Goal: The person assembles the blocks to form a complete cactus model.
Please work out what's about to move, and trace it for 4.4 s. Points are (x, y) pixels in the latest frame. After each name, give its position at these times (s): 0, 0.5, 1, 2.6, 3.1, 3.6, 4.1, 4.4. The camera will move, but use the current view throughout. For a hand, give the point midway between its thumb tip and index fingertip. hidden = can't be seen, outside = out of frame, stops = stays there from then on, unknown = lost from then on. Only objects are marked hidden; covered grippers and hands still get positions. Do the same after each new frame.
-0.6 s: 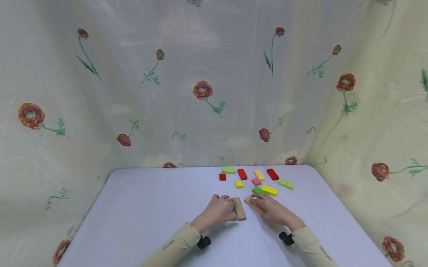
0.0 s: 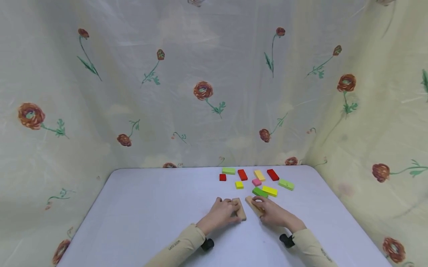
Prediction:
long plain wooden block: (240, 209) (236, 209) (225, 212) (219, 244) stops
long plain wooden block: (255, 206) (254, 205) (251, 204) (246, 201) (244, 201) (234, 202) (228, 203) (222, 204)
left hand: (243, 208) (239, 209) (229, 211) (224, 243) stops
right hand: (257, 204) (256, 205) (253, 204) (248, 201) (245, 201) (235, 201) (231, 202) (225, 203)

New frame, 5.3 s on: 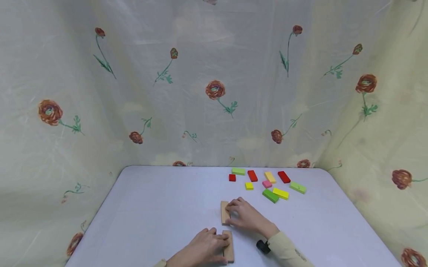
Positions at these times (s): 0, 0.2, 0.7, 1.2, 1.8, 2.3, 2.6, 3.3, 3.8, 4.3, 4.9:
right hand: (229, 210) (229, 212) (230, 216) (229, 216) (228, 216) (240, 195) (249, 185) (251, 181) (253, 182) stops

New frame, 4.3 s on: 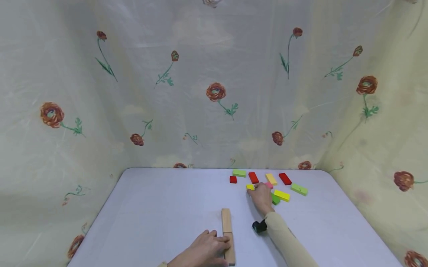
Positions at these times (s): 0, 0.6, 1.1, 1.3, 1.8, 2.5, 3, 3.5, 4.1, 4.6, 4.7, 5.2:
small yellow square block: (251, 187) (250, 187) (250, 187) (249, 188) (235, 195) (226, 201) (224, 204) stops
right hand: (253, 186) (254, 186) (253, 186) (252, 186) (239, 191) (231, 197) (229, 198) (229, 199) (239, 188) (267, 188) (271, 189) (275, 193)

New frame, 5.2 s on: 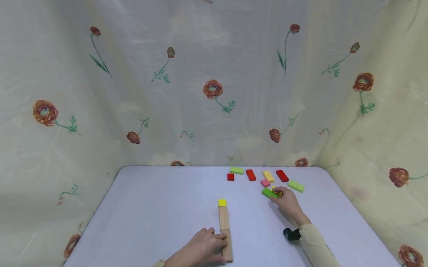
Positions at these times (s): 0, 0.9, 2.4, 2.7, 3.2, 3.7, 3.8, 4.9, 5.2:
dark green rectangular block: (270, 194) (267, 196) (235, 211) stops
right hand: (272, 190) (269, 193) (238, 206) (238, 206) (242, 198) (261, 186) (267, 185) (282, 190) (282, 190)

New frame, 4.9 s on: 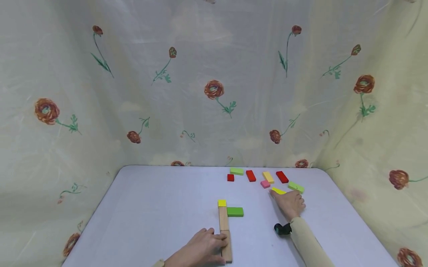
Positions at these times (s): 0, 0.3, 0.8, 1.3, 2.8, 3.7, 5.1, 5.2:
yellow rectangular block: (279, 191) (280, 191) (276, 192) (270, 192) (243, 198) (241, 201) stops
right hand: (282, 191) (282, 191) (278, 191) (272, 191) (246, 194) (247, 194) (297, 182) (297, 182)

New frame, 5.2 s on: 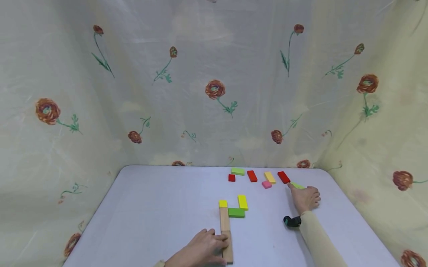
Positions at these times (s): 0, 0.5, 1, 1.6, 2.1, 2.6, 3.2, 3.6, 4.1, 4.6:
light green rectangular block: (298, 186) (297, 186) (296, 188) (278, 193) (262, 193) (254, 191) (247, 187) (244, 187) stops
right hand: (299, 183) (301, 185) (297, 187) (279, 190) (265, 190) (258, 188) (251, 183) (247, 182) (245, 183) (244, 184)

